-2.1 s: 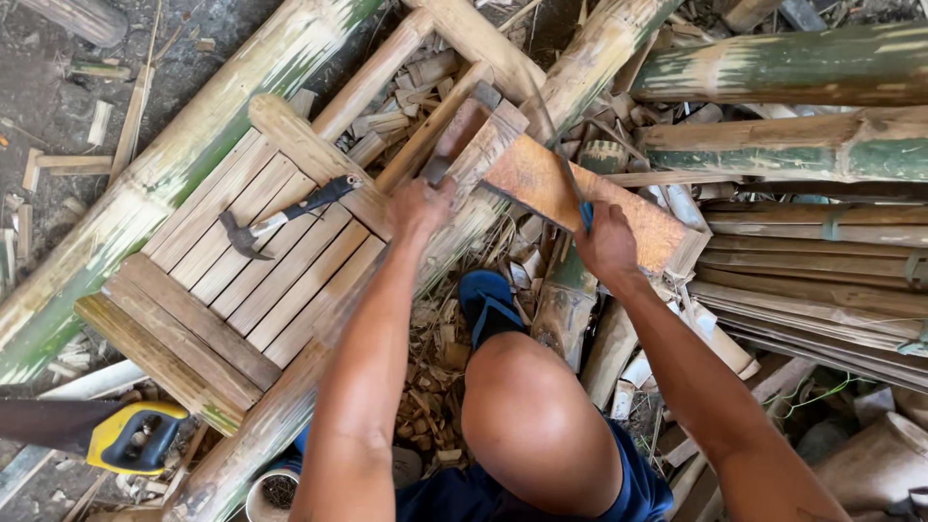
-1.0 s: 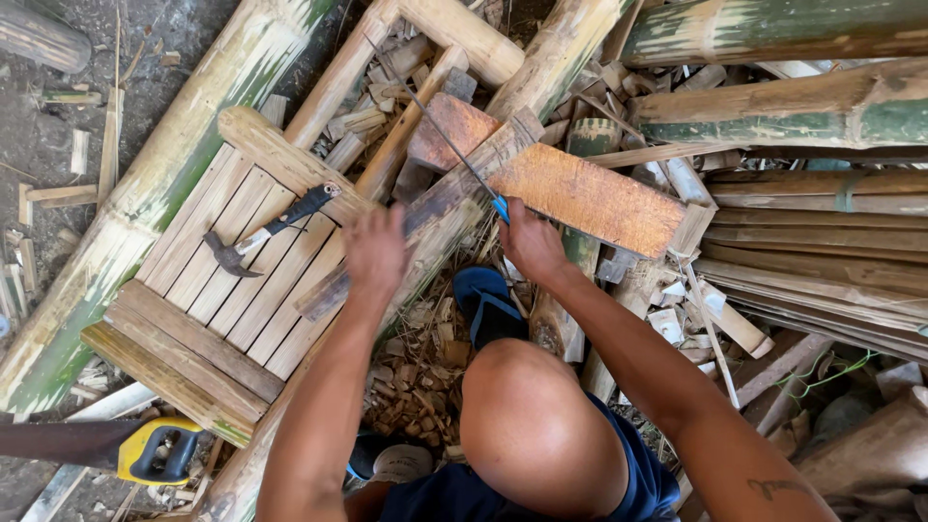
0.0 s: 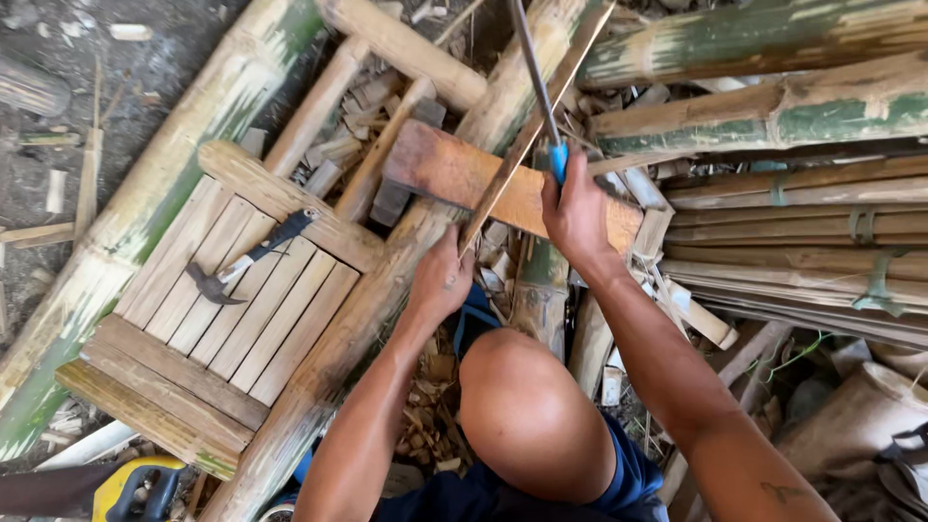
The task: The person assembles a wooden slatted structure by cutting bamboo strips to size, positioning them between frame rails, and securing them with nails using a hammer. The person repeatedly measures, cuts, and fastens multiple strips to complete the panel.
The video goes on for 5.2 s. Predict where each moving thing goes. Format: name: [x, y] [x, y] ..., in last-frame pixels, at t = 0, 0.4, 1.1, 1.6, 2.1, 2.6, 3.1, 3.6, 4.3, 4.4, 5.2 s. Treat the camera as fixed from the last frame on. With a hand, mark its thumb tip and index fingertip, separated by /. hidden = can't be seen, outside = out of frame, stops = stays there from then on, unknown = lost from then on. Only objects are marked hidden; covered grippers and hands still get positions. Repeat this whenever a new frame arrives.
machete with blue handle: [545, 104] [509, 107] [475, 121] [509, 94] [486, 138] [463, 101] stops
dark-stained bamboo strip: [525, 142] [501, 136] [471, 162] [491, 145] [422, 193] [185, 215] [222, 290] [203, 291] stops
left hand: [466, 261]/[456, 244] [456, 263]/[449, 255] [447, 265]/[443, 265] [454, 258]/[451, 255] [421, 228]/[406, 211] [223, 260]/[198, 246] [242, 331]/[207, 320] [283, 358]/[218, 334] [289, 355]/[223, 329] stops
right hand: [550, 188]/[565, 170] [528, 180]/[540, 172] [502, 193]/[518, 178] [525, 186]/[541, 169] [526, 216]/[526, 177] [278, 252]/[241, 225] [264, 314]/[250, 302] [262, 329]/[241, 303] [272, 328]/[251, 302] stops

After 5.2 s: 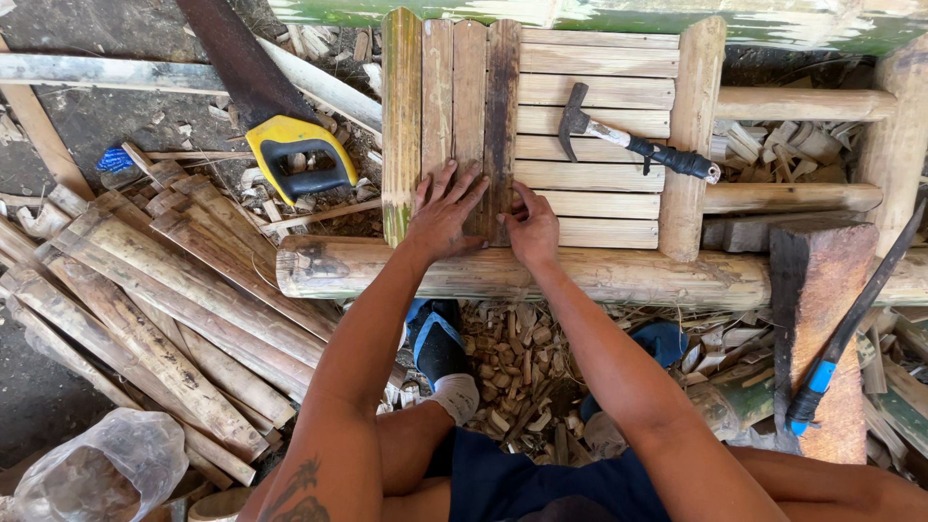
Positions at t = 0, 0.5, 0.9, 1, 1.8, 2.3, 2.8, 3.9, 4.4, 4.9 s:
claw hammer: [634, 144] [634, 144] [634, 144] [634, 144] [634, 144] [634, 144] [633, 156] [497, 338] [498, 354] [594, 307]
dark-stained bamboo strip: [500, 130] [501, 132] [482, 171] [527, 174] [502, 133] [504, 136] [500, 144] stops
left hand: [484, 252]/[486, 180] [484, 245]/[486, 179] [458, 166]/[503, 136] [479, 174]/[491, 158] [483, 232]/[495, 168] [481, 237]/[499, 173] [449, 209]/[458, 159] [383, 336]/[383, 337] [386, 324]/[383, 322] [489, 262]/[493, 252]
right hand: [500, 219]/[515, 184] [497, 215]/[518, 190] [552, 213]/[553, 204] [613, 186]/[630, 161] [500, 232]/[520, 190] [505, 237]/[520, 193] [600, 182]/[628, 129] [503, 321]/[503, 302] [498, 331]/[495, 313] [589, 291]/[583, 277]

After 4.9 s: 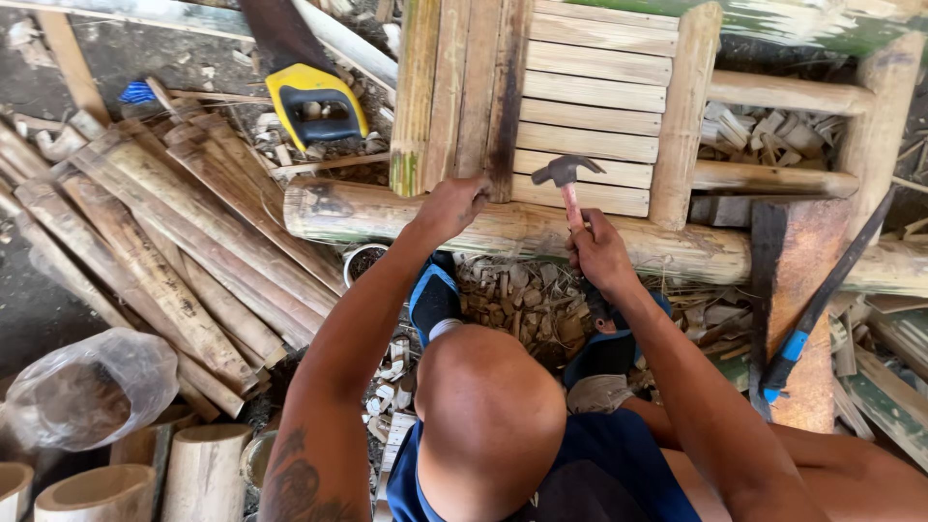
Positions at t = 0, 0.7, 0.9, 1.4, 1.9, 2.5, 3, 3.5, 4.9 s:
claw hammer: [579, 232] [556, 208] [542, 204] [542, 209] [567, 189] [559, 191] [538, 223] [535, 234] [533, 250]
left hand: [484, 198]/[488, 189] [497, 196]/[496, 188] [494, 195]/[499, 179] [497, 196]/[494, 187] [485, 185]/[505, 159] [475, 181]/[499, 157] [477, 187]/[502, 158] [428, 205]/[436, 196] [387, 221]/[379, 213]
right hand: [576, 229]/[571, 218] [558, 234]/[550, 181] [541, 228]/[531, 174] [549, 237]/[542, 187] [561, 214]/[563, 164] [554, 214]/[548, 177] [541, 242]/[534, 207] [536, 243]/[532, 201] [526, 247]/[525, 213]

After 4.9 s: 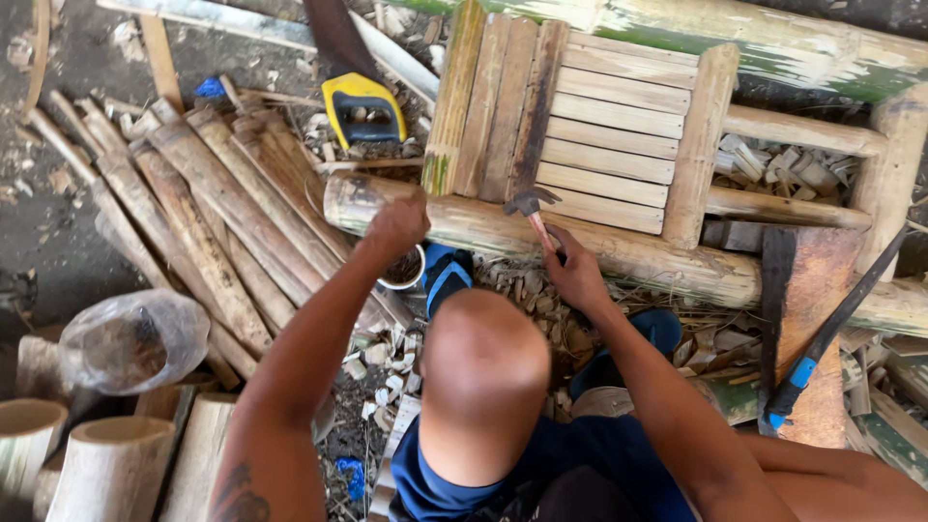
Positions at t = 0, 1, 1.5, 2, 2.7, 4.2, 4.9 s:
claw hammer: [550, 244] [583, 128] [597, 92] [597, 90] [593, 87] [605, 80] [596, 80]
dark-stained bamboo strip: [536, 113] [539, 105] [542, 63] [543, 70] [530, 122] [529, 138] [529, 140]
left hand: [421, 214]/[414, 208] [542, 29]/[538, 24] [546, 35]/[541, 26] [545, 39]/[539, 33] [547, 76]/[522, 49] [544, 83]/[522, 56] [544, 85]/[518, 53]
right hand: [545, 250]/[547, 219] [581, 93]/[594, 61] [594, 73]/[581, 30] [590, 70]/[582, 29] [588, 71]/[578, 33] [607, 58]/[608, 43] [588, 52]/[593, 29]

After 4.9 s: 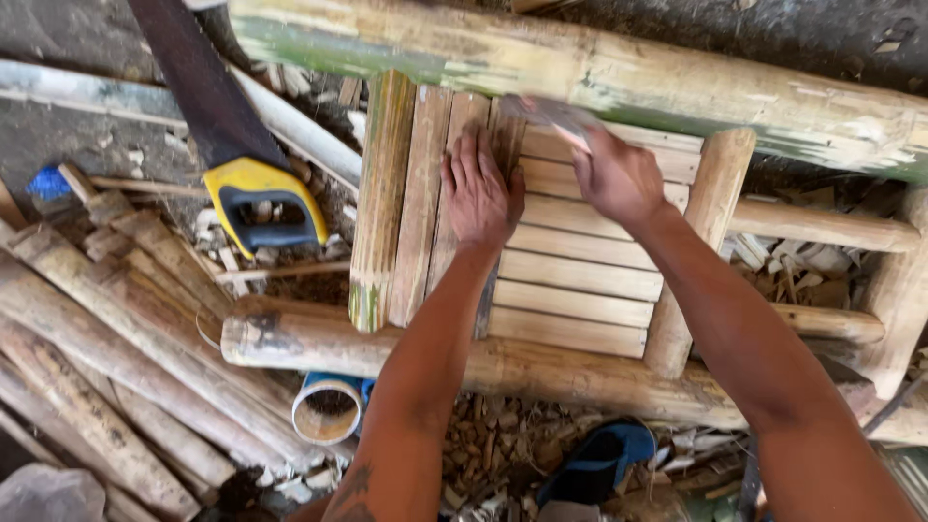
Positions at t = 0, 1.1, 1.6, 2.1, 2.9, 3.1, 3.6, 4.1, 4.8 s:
claw hammer: [583, 145] [436, 287] stops
long tan bamboo strip: hidden [63, 468] [79, 406] [84, 379] [575, 300] [574, 283] [575, 278] [573, 281] [575, 269]
left hand: [516, 176]/[476, 134] [186, 469]/[134, 482] [188, 427]/[192, 421] [143, 494]/[103, 452] [562, 323]/[583, 328] [553, 314]/[572, 319] [554, 317]/[574, 321] [552, 312]/[571, 319] [553, 348]/[573, 315]
right hand: [576, 151]/[581, 116] [352, 397]/[348, 379] [312, 475]/[305, 455] outside/[379, 494] [558, 380]/[583, 344] [543, 380]/[577, 350] [545, 380]/[573, 353] [543, 376]/[570, 349] [609, 322]/[613, 306]

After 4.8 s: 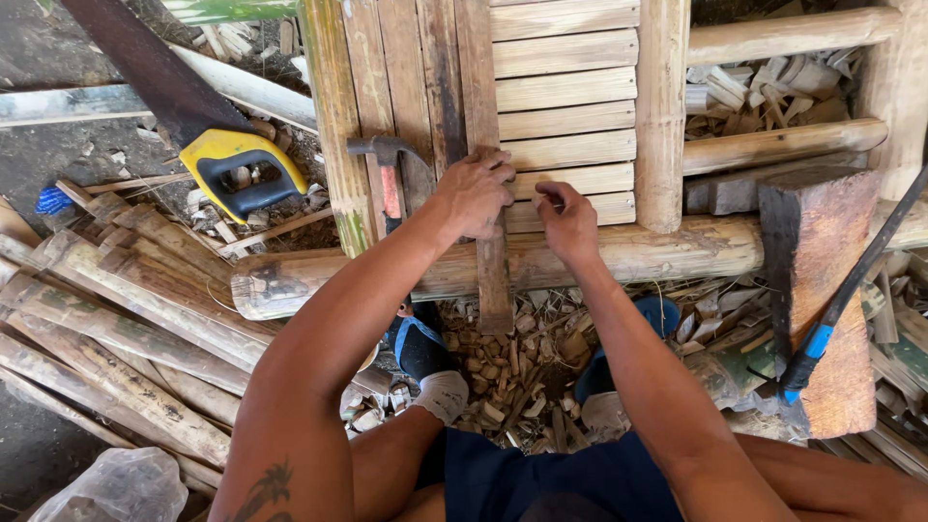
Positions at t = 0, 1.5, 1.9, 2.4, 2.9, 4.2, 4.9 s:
machete with blue handle: [850, 287] [869, 296] [839, 278] [812, 280] [924, 311] [854, 271] [829, 292]
long tan bamboo strip: [483, 152] [719, 238] [757, 293] [765, 301] [903, 344] [831, 317] [764, 362]
left hand: [493, 238]/[506, 205] [772, 224]/[719, 192] [819, 302]/[768, 276] [790, 322]/[754, 274] [764, 371]/[760, 343] [703, 366]/[690, 340] [712, 397]/[695, 361]
right hand: [538, 200]/[541, 186] [828, 380]/[874, 366] [806, 370]/[852, 354] [784, 366]/[812, 357] [867, 371]/[897, 373] [796, 348]/[822, 350] [807, 354]/[824, 352]

